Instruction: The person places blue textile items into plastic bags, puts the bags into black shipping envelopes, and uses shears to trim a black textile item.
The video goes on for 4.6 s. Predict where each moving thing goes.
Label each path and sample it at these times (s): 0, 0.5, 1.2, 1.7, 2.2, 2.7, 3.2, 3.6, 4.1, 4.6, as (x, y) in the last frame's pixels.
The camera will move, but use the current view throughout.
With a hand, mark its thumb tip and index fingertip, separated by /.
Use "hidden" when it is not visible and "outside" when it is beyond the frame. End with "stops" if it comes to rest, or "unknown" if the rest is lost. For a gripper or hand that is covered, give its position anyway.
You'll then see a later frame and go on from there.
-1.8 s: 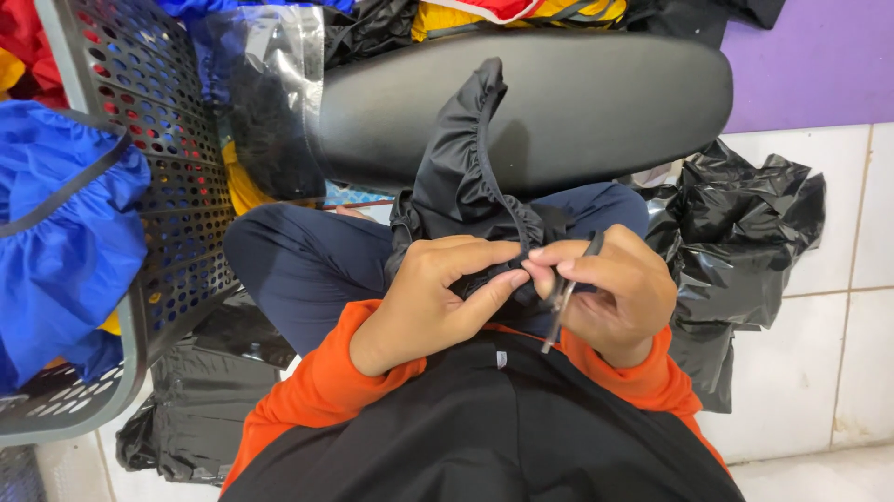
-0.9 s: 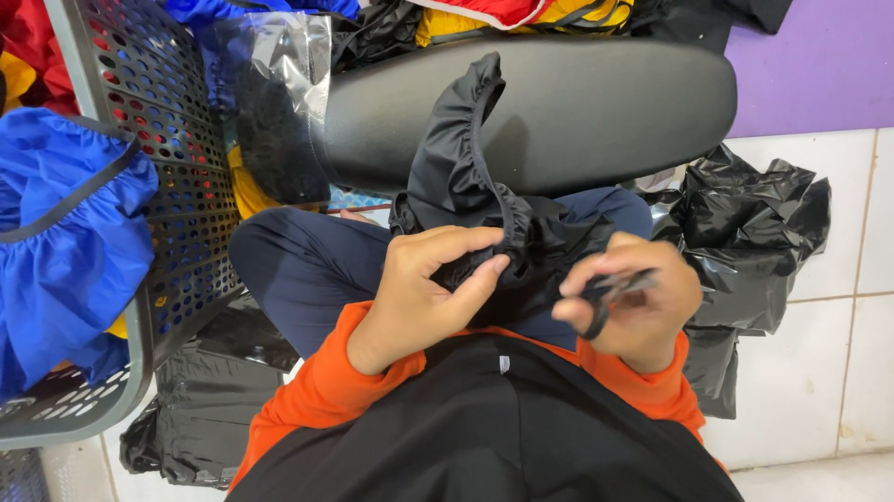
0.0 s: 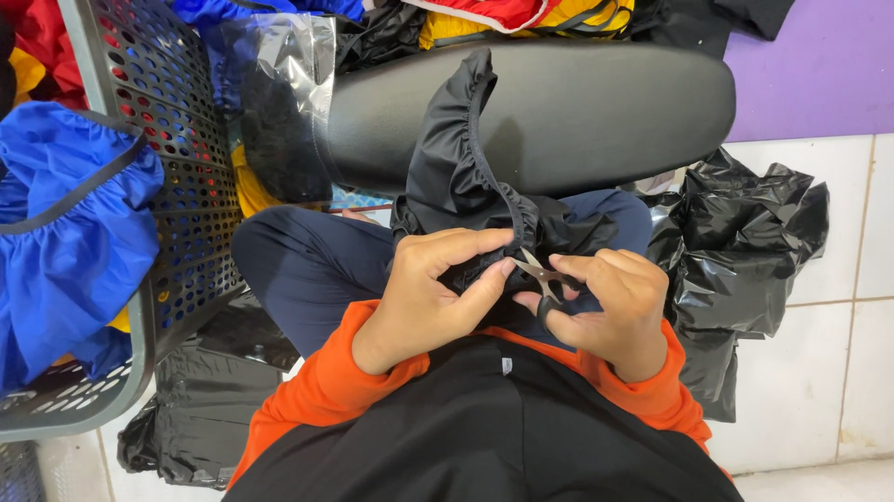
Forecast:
black fabric cover with elastic hem: (475, 198) (473, 198) (475, 203) (486, 203) (524, 210) (548, 225) (555, 287) (555, 283) (625, 245) (654, 200)
black-handled scissors: (548, 279) (548, 280) (546, 276) (561, 267) (684, 257) (687, 259) (718, 310) (742, 312) (793, 298) (837, 272)
left hand: (501, 262)/(518, 233) (503, 261)/(517, 232) (509, 264)/(522, 232) (529, 259)/(537, 225) (563, 268)/(577, 241) (581, 285)/(607, 259) (575, 352)/(603, 324) (588, 343)/(608, 316) (656, 326)/(657, 287) (686, 268)/(679, 241)
right hand: (530, 283)/(554, 257) (535, 283)/(557, 260) (547, 279)/(560, 262) (575, 267)/(572, 253) (605, 271)/(647, 242) (610, 260)/(657, 244) (631, 324)/(675, 307) (650, 329)/(691, 309) (692, 314)/(740, 292) (720, 282)/(779, 259)

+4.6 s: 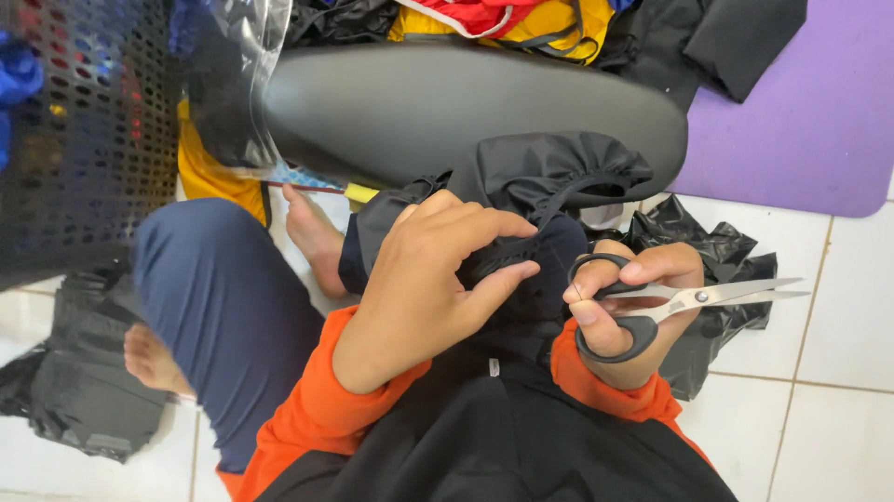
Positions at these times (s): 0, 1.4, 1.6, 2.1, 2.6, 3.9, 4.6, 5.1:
black fabric cover with elastic hem: (510, 188) (379, 80) (379, 87) (374, 112) (367, 176) (345, 122) (350, 150) (327, 152)
black-handled scissors: (684, 300) (542, 145) (569, 114) (516, 202) (465, 172) (476, 142) (496, 105) (470, 137)
left hand: (533, 268)/(529, 237) (389, 121)/(397, 108) (401, 158)/(404, 119) (367, 140)/(374, 138) (339, 161)/(357, 159) (332, 140)/(320, 141) (318, 140)/(315, 102) (334, 139)/(335, 128)
right hand: (576, 294)/(633, 278) (465, 152)/(516, 137) (498, 126)/(539, 111) (452, 206)/(474, 201) (423, 144)/(452, 145) (425, 138)/(455, 124) (439, 142)/(464, 124) (398, 178)/(429, 137)

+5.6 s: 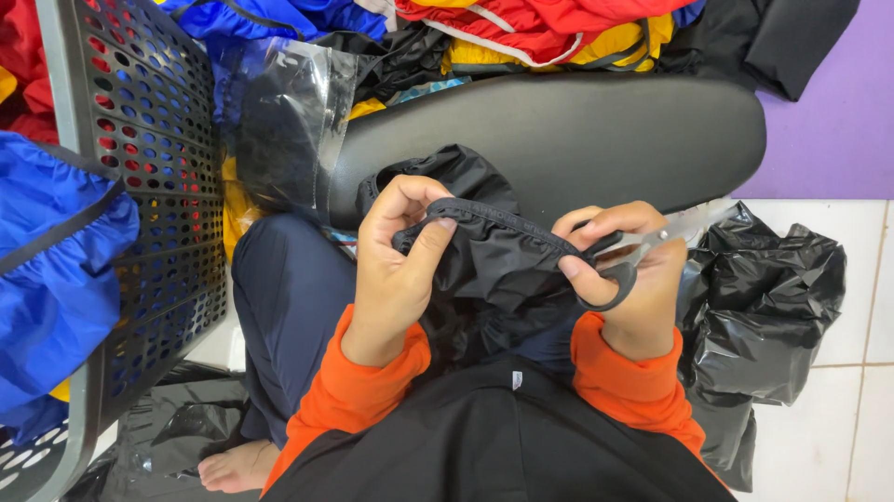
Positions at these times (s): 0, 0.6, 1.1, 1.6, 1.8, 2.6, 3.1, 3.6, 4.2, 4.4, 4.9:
black fabric cover with elastic hem: (489, 258) (493, 255) (516, 251) (500, 240) (525, 260) (490, 237) (508, 268) (485, 246) (477, 268) (482, 258) (508, 234)
black-handled scissors: (647, 241) (684, 274) (761, 279) (657, 216) (643, 216) (570, 272) (693, 235) (599, 307) (697, 257) (665, 273) (735, 298)
left hand: (448, 211)/(450, 200) (447, 210)/(456, 226) (501, 275)/(490, 269) (453, 208)/(449, 196) (491, 234)/(520, 187) (504, 220)/(507, 211) (483, 231)/(495, 244) (406, 200)/(442, 220) (368, 207)/(397, 221) (356, 195)/(368, 200) (495, 223)/(495, 215)
right hand: (557, 261)/(590, 236) (589, 227)/(636, 230) (677, 213)/(729, 228) (608, 185)/(641, 186) (568, 223)/(602, 207) (526, 231)/(559, 237) (604, 275)/(640, 243) (511, 274)/(564, 253) (596, 289)/(634, 266) (578, 276)/(618, 266) (631, 239)/(680, 249)

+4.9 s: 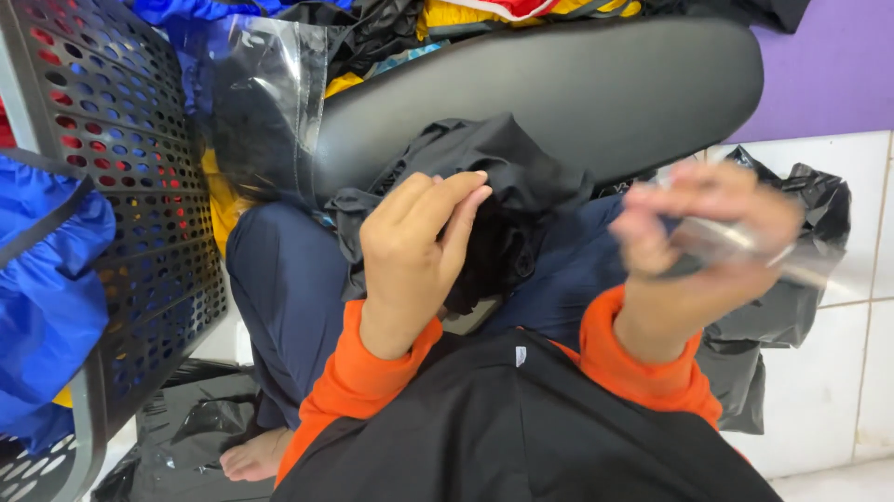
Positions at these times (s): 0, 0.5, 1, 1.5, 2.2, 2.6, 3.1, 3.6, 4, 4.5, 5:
black fabric cover with elastic hem: (496, 202) (484, 209) (506, 238) (510, 230) (511, 218) (507, 212) (505, 209) (511, 205) stops
black-handled scissors: (733, 244) (561, 263) (638, 184) (663, 186) (585, 278) (580, 275) (561, 267) (568, 260) (564, 259) (562, 254) (576, 245)
left hand: (481, 191)/(481, 184) (482, 207)/(483, 192) (492, 258)/(497, 275) (506, 258)/(516, 250) (507, 250)/(512, 256) (512, 256)/(522, 249) (527, 255)/(522, 237) (508, 245)/(526, 226) (504, 244)/(525, 225) (503, 243)/(523, 222) (496, 241)/(517, 226)
right hand: (623, 194)/(674, 199) (519, 218)/(546, 230) (590, 258)/(603, 225) (580, 229)/(626, 184) (555, 314)/(612, 269) (554, 315)/(605, 267) (544, 291)/(582, 259) (554, 268)/(591, 247) (555, 261)/(589, 244) (564, 250)/(590, 240) (558, 243)/(609, 227)

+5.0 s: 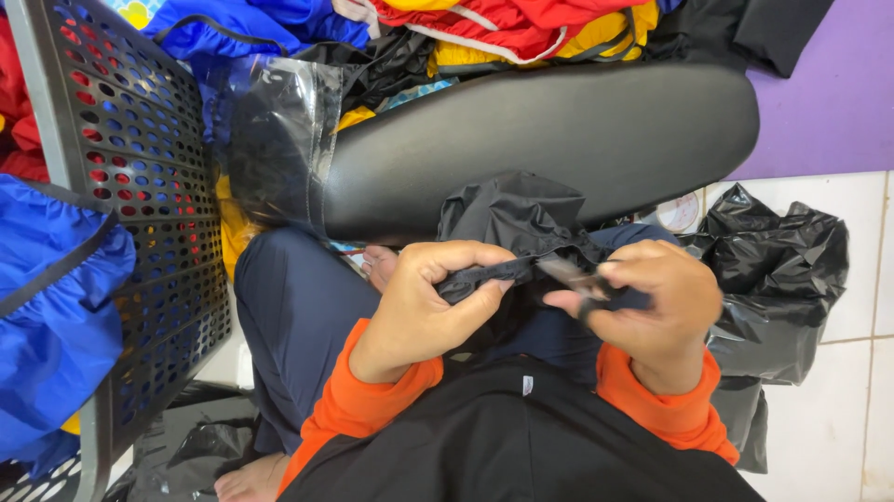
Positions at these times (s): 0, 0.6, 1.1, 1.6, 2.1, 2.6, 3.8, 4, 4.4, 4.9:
black fabric cover with elastic hem: (514, 240) (516, 254) (522, 263) (519, 256) (520, 255) stops
black-handled scissors: (580, 282) (581, 259) (635, 219) (555, 310) (583, 324) (593, 329) (584, 326) (585, 326) (584, 327) (612, 306)
left hand: (503, 278)/(524, 264) (499, 283)/(506, 292) (517, 269)/(501, 275) (517, 264)/(501, 269) (518, 271)/(502, 273) (530, 281)/(509, 280) (531, 287)/(499, 296) (533, 291)/(506, 302) (535, 288)/(507, 300) (525, 280)/(498, 290)
right hand: (563, 279)/(612, 267) (550, 258)/(577, 234) (565, 241)/(598, 212) (528, 331)/(554, 308) (588, 384)/(558, 354) (646, 362)/(581, 378) (648, 349)/(586, 383) (651, 349)/(586, 383) (649, 348)/(581, 385) (684, 329)/(596, 360)

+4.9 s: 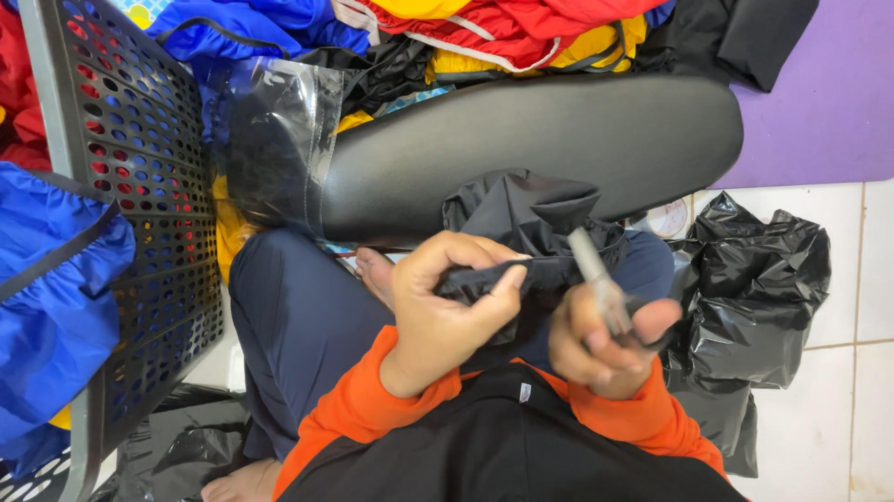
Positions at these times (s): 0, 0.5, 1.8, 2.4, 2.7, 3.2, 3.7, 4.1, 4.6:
black fabric cover with elastic hem: (525, 244) (519, 253) (510, 270) (534, 274) (528, 256) (517, 240) (519, 274) (527, 247) (553, 241)
black-handled scissors: (608, 296) (638, 271) (668, 276) (691, 263) (707, 260) (665, 284) (730, 254) (810, 230) (791, 214)
left hand: (523, 268)/(497, 278) (488, 246)/(459, 257) (476, 246)/(484, 258) (498, 282)/(518, 220) (534, 261)/(546, 257) (519, 264)/(549, 266) (469, 250)/(488, 237) (494, 256)/(461, 208) (464, 224)/(467, 202)
right hand: (678, 317)/(593, 349) (563, 263)/(607, 249) (593, 306)/(631, 285) (600, 296)/(641, 276) (607, 265)/(656, 255) (594, 305)/(608, 267) (658, 299)/(679, 271) (705, 261)/(758, 229) (732, 215)/(766, 204)

